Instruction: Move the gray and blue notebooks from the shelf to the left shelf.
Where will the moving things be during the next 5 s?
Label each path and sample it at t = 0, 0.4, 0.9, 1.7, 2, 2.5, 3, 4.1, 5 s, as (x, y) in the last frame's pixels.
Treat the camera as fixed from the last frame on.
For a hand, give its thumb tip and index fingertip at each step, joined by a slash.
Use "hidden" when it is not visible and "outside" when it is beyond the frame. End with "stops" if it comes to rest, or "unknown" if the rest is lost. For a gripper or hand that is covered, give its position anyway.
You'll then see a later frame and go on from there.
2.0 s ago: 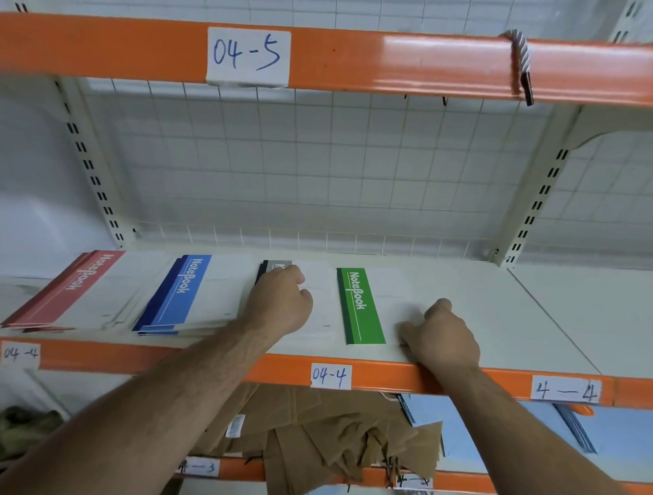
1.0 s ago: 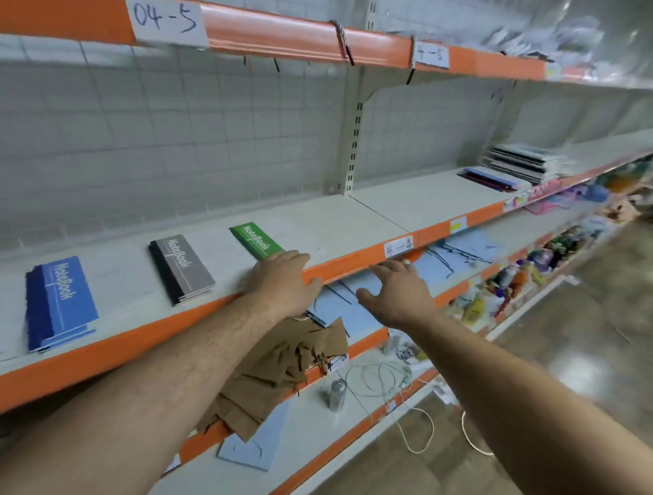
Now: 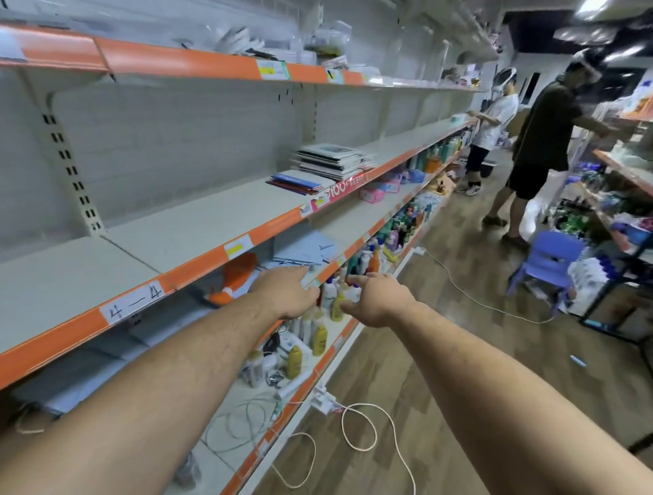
gray and white notebook: (353, 155) (353, 155) (353, 155) (353, 155) (353, 155) (353, 155) (352, 153) (350, 152) (361, 138)
blue and white notebook: hidden hidden hidden hidden hidden hidden (368, 159) (369, 158) (378, 142)
left hand: (316, 286)/(307, 271) (364, 262)/(358, 250) (386, 230)/(380, 226) (405, 178)/(392, 174) (395, 158)/(386, 158) (370, 147)/(359, 142) (363, 149)/(358, 155) (363, 154)/(358, 158) (377, 152)/(381, 149)
right hand: (339, 301)/(351, 274) (374, 276)/(385, 259) (395, 239)/(404, 230) (413, 186)/(411, 178) (402, 164)/(400, 157) (376, 147)/(373, 147) (364, 152)/(369, 151) (366, 150)/(366, 151) (380, 140)/(378, 139)

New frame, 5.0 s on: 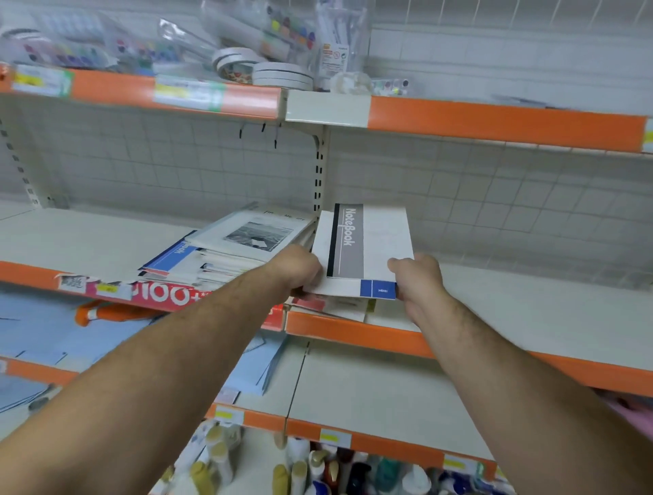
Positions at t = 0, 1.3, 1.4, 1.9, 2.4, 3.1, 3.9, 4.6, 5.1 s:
gray and white notebook: (371, 242) outside outside outside outside outside outside outside outside
blue and white notebook: (326, 261) outside outside outside outside outside outside outside outside
left hand: (307, 281)/(313, 279) outside outside outside outside outside outside outside outside
right hand: (391, 266)/(388, 261) outside outside outside outside outside outside outside outside

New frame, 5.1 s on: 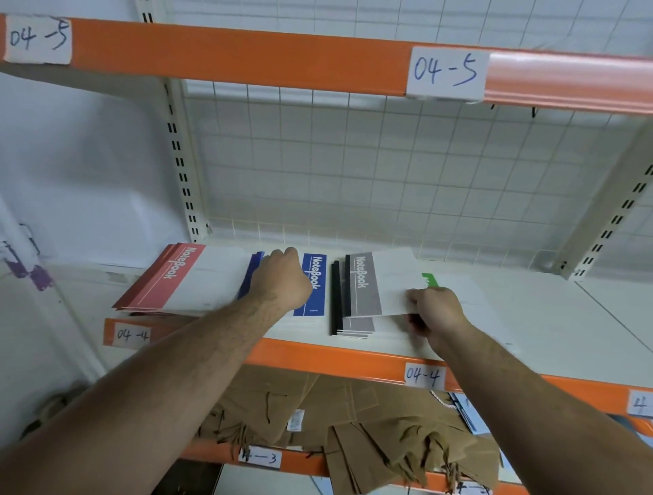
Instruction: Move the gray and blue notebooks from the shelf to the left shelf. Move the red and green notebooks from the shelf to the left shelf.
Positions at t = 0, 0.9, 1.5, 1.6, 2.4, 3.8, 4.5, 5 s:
blue and white notebook: (304, 279) (285, 279) (285, 279) (285, 279) hidden hidden hidden hidden
left hand: (296, 276)/(293, 267) (331, 279)/(324, 275) (415, 297)/(404, 273) (444, 312)/(432, 285) outside outside outside outside
right hand: (414, 301)/(409, 304) (393, 309)/(398, 308) (428, 309)/(446, 295) (452, 326)/(475, 303) outside outside outside outside

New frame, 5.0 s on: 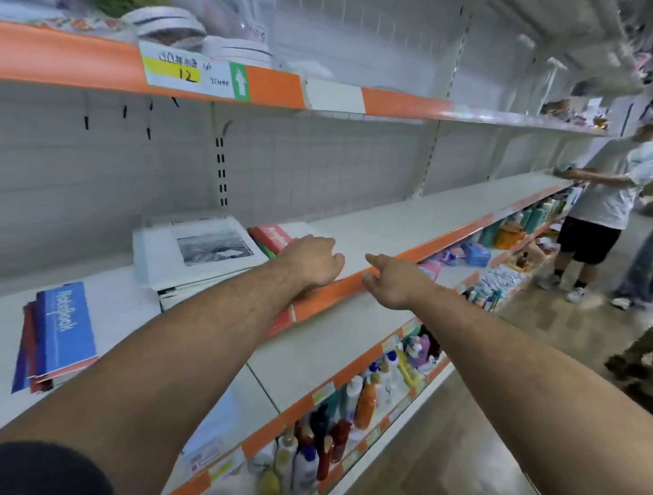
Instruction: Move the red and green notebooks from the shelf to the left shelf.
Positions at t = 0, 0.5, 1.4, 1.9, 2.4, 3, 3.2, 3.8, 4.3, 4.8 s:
bunch of red and white notebooks: (285, 235) (285, 235) (318, 235) (321, 238) (329, 228) (324, 238) (330, 236) (314, 220) (292, 210) (290, 207)
green and white notebook: hidden hidden hidden hidden hidden (315, 220) (315, 220) (318, 232) (321, 242) (333, 235)
left hand: (338, 253)/(327, 243) (311, 238)/(294, 241) (302, 244)/(297, 258) (307, 244)/(297, 253) (305, 246)/(307, 257) (310, 243)/(296, 249) (310, 248)/(303, 259) (304, 232)/(305, 225) (285, 226)/(284, 219) (282, 223)/(283, 214)
right hand: (363, 272)/(369, 251) (325, 239)/(327, 231) (338, 233)/(341, 235) (338, 243)/(336, 242) (345, 233)/(341, 231) (341, 242)/(340, 240) (350, 239)/(348, 239) (341, 213)/(332, 223) (326, 249)/(333, 249) (340, 240)/(341, 242)

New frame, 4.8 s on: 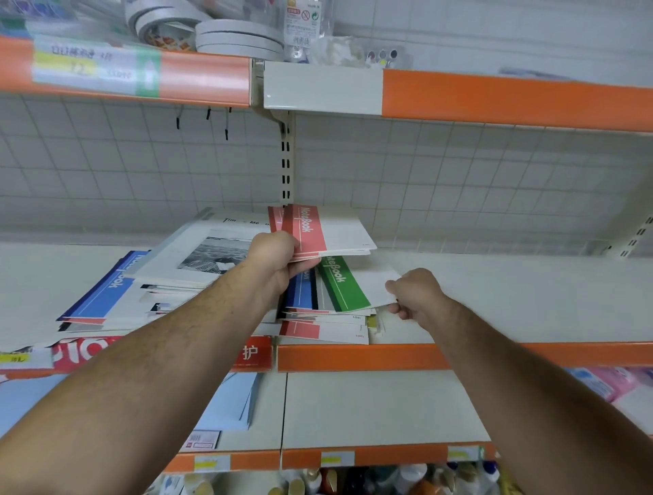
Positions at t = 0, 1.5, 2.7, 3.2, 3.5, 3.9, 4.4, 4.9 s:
bunch of red and white notebooks: (321, 232) (330, 283) outside outside outside outside hidden outside
green and white notebook: (359, 283) (415, 290) outside outside outside outside outside outside
left hand: (297, 249)/(299, 239) (315, 314)/(313, 301) outside unknown
right hand: (394, 289)/(394, 292) (451, 307)/(441, 301) outside outside outside outside outside outside

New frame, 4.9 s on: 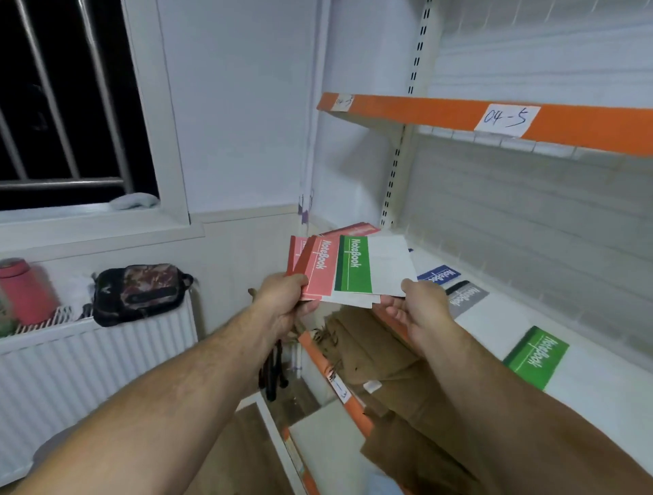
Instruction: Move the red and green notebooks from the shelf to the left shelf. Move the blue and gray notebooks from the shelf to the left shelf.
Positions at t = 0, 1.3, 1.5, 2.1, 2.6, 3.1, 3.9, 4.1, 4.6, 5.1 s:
bunch of red and white notebooks: (321, 267) (368, 237) (370, 242) (367, 241) (367, 241) (367, 241) (367, 241) (367, 241) hidden hidden
green and white notebook: (374, 265) (380, 215) (377, 216) (384, 229) (467, 281) (545, 357) (550, 360) (550, 360) (550, 360) hidden
left hand: (306, 283)/(311, 279) (345, 225)/(343, 229) (345, 229)/(340, 231) (371, 228)/(382, 222) (435, 268)/(450, 264) (479, 304)/(488, 293) (539, 345)/(553, 322) (581, 382)/(599, 357) outside unknown
right hand: (405, 287)/(397, 284) (403, 240)/(403, 240) (402, 241)/(401, 240) (412, 260)/(407, 255) (506, 328)/(500, 323) (603, 415)/(591, 415) (597, 400)/(631, 436) (608, 423)/outside outside unknown

